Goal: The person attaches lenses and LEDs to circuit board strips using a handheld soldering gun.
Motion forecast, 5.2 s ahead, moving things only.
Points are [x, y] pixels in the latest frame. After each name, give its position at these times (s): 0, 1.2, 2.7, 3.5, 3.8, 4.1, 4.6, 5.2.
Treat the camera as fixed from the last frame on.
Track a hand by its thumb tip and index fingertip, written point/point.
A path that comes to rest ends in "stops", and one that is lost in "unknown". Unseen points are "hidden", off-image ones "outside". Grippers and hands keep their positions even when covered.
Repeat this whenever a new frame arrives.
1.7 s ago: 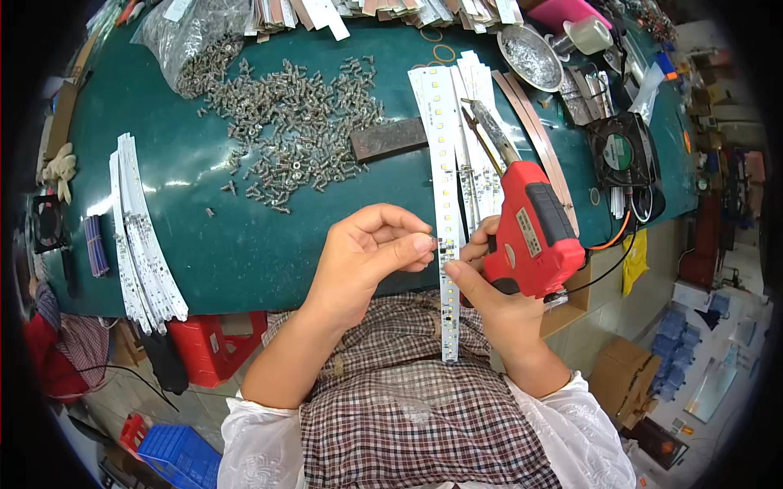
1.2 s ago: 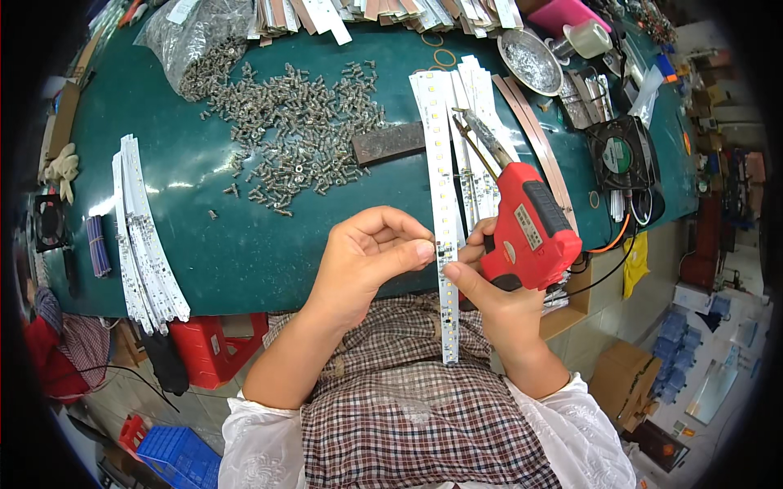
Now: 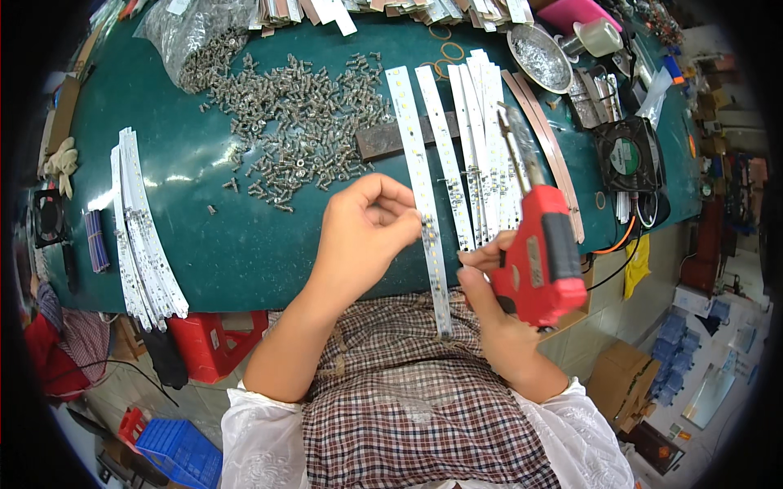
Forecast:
red soldering gun: [542, 248] [518, 292] [605, 180] [679, 203] [702, 252] [653, 258] [604, 263] [560, 251]
white LED strip: [547, 149] [547, 149] [547, 149] [634, 148] [678, 196] [604, 207] [512, 214] [459, 214]
left hand: [419, 217]/[415, 207] [403, 197]/[414, 176] [399, 197]/[409, 179] [317, 187]/[311, 179] [297, 190]/[292, 180] [297, 188]/[293, 178] [275, 165]/[268, 153] [414, 242]/[417, 229]
right hand: [458, 273]/[493, 236] [482, 314]/[486, 304] [580, 196]/[606, 186] [626, 190]/[646, 186] [657, 242]/[680, 230] [584, 281]/[623, 244] [515, 295]/[563, 257] [475, 290]/[512, 247]

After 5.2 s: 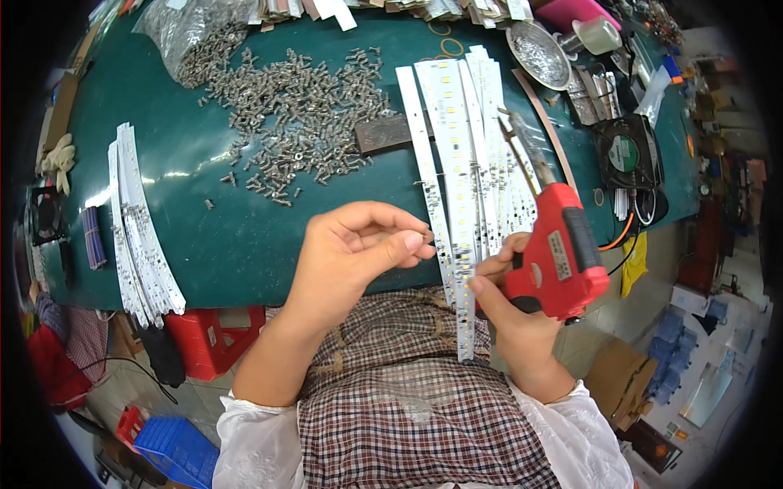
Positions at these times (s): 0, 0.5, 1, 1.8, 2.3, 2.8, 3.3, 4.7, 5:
red soldering gun: [559, 247] [545, 241] [543, 242] [540, 253] [530, 246] [565, 286] [508, 299] [507, 299] [501, 298]
white LED strip: [460, 208] [448, 211] [446, 207] [447, 209] [419, 198] [399, 189] stops
left hand: [415, 236]/[417, 223] [429, 237]/[424, 223] [431, 240]/[428, 227] [433, 237]/[434, 225] [409, 213]/[405, 205] [381, 192]/[374, 180] [379, 199]/[387, 180] stops
right hand: [475, 285]/[511, 242] [461, 280]/[494, 244] [459, 281]/[491, 242] [454, 285]/[486, 249] [457, 268]/[487, 238] [504, 306]/[524, 278] [466, 325]/[467, 305] [464, 322]/[463, 301] [461, 320]/[461, 300]

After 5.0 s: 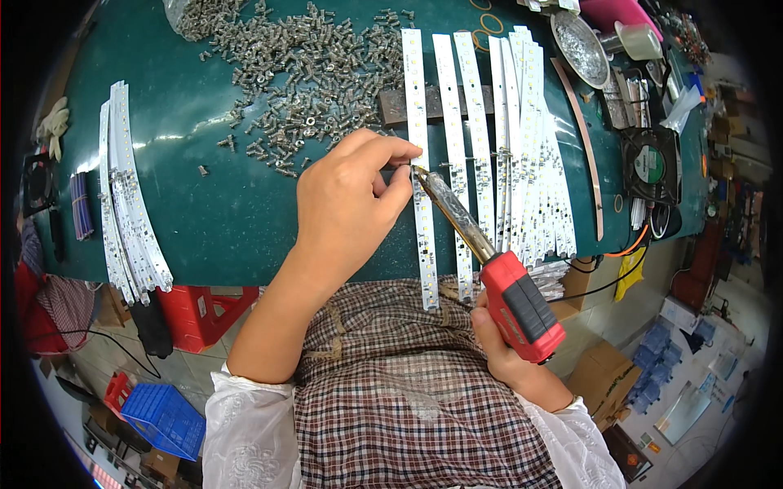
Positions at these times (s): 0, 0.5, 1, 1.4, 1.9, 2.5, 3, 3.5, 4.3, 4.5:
red soldering gun: [515, 297] [638, 296] [598, 151] [608, 166] [709, 291] [663, 296] [627, 262] [578, 235] stops
white LED strip: [587, 144] [587, 144] [580, 121] [584, 137] [688, 235] [635, 216] [547, 199] [466, 185] [467, 193] [467, 193]
left hand: [397, 175]/[408, 152] [395, 171]/[407, 154] [403, 185]/[410, 154] [418, 192]/[419, 152] [336, 170]/[329, 164] [302, 163]/[297, 159] [407, 202]/[405, 186] [441, 219]/[441, 206] [445, 212]/[449, 198] [446, 214]/[448, 199]
right hand: [471, 316]/[473, 296] [580, 285]/[585, 279] [588, 171]/[614, 156] [601, 180]/[625, 168] [683, 249]/[695, 248] [589, 300]/[631, 271] [531, 279]/[584, 246] [482, 260]/[523, 229] [478, 263]/[519, 231] [471, 272]/[516, 227]

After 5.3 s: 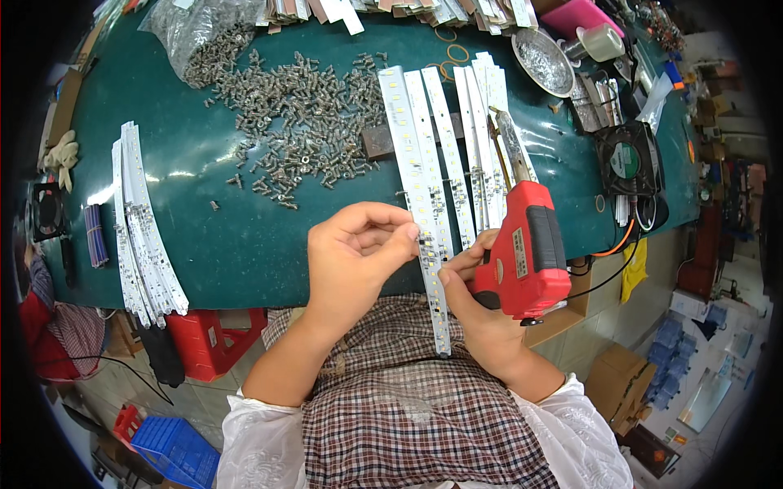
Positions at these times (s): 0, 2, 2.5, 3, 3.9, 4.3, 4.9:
red soldering gun: [527, 244] [504, 299] [507, 303] [506, 301] [508, 304] [501, 301] [603, 287]
white LED strip: [420, 210] hidden [389, 195] stops
right hand: [442, 279]/[477, 244] [460, 328]/[459, 303] [461, 327]/[463, 306] [460, 329]/[462, 308] [460, 331]/[463, 309] [457, 329]/[459, 306] [555, 292]/[560, 284]

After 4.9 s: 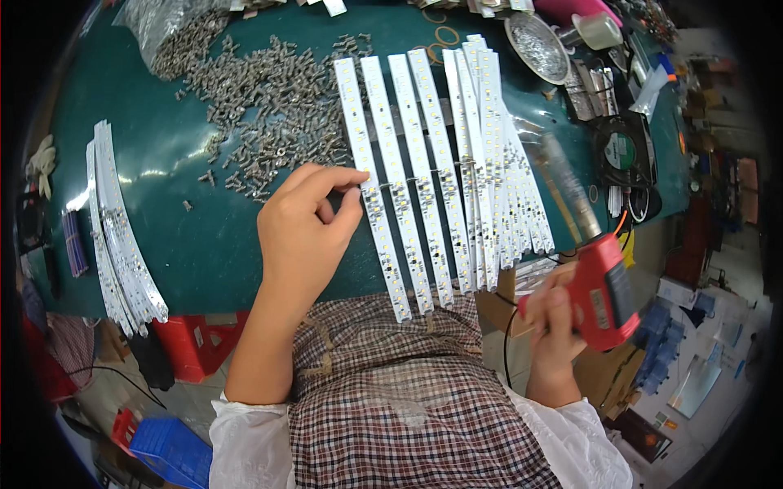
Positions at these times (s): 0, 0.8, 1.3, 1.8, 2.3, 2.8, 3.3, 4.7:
red soldering gun: [601, 284] [644, 230] [616, 215] [534, 167] [521, 163] [517, 164] [513, 164] [507, 179]
white LED strip: [398, 183] [398, 183] [398, 183] [398, 183] [398, 183] [420, 181] hidden hidden
white LED strip: [372, 189] [369, 188] [370, 190] [370, 189] [396, 184] [398, 183] [411, 184] hidden
bunch of white LED strips: [493, 169] [493, 169] [493, 169] [493, 169] [493, 169] [493, 169] [478, 172] [470, 178]
left hand: [350, 194]/[357, 176] [351, 200]/[356, 177] [371, 230]/[340, 228] [390, 230]/[356, 240] [402, 226]/[374, 239] [405, 229]/[379, 237] [413, 220]/[390, 225] [458, 219]/[425, 219]
right hand: [551, 288]/[556, 280] [615, 230]/[616, 228] [581, 214]/[596, 205] [520, 187]/[554, 158] [510, 181]/[543, 155] [505, 184]/[535, 157] [498, 183]/[533, 156] [468, 211]/[504, 175]

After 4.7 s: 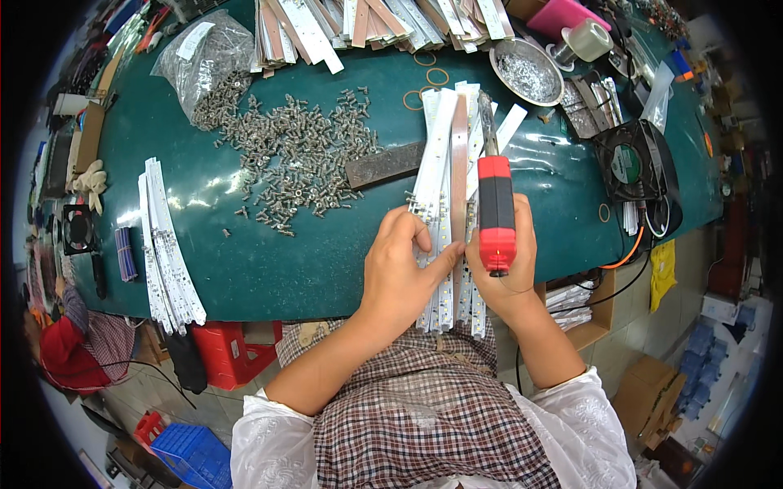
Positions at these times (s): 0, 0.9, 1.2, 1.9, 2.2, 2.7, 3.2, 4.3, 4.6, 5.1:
red soldering gun: [494, 205] [181, 224] [138, 244] [184, 206] [408, 222] [564, 266] [558, 273] [584, 256] [593, 258] [608, 272]
bunch of white LED strips: [453, 208] [162, 245] [147, 266] [151, 256] [151, 256] [151, 256] [159, 248] [114, 259] [109, 253] [109, 253]
bundle of purple wires: [125, 254] [125, 254] [125, 254] [125, 254] [130, 244] [152, 219] [178, 228] [123, 256] stops
left hand: [452, 246]/[419, 247] [201, 253]/[185, 263] [157, 269]/[151, 261] [157, 253]/[140, 271] [138, 246]/[124, 253] [164, 233]/[132, 224] [200, 238]/[129, 226] [132, 249]/[89, 240] [188, 89]/[193, 62] [298, 16]/[305, 11]
right hand: [461, 238]/[489, 203] [194, 256]/[187, 207] [155, 269]/[144, 233] [197, 256]/[168, 202] [347, 264]/[351, 202] [490, 272]/[511, 239] [488, 284]/[508, 252] [530, 257]/[545, 231] [546, 253]/[565, 225] [568, 265]/[583, 244]

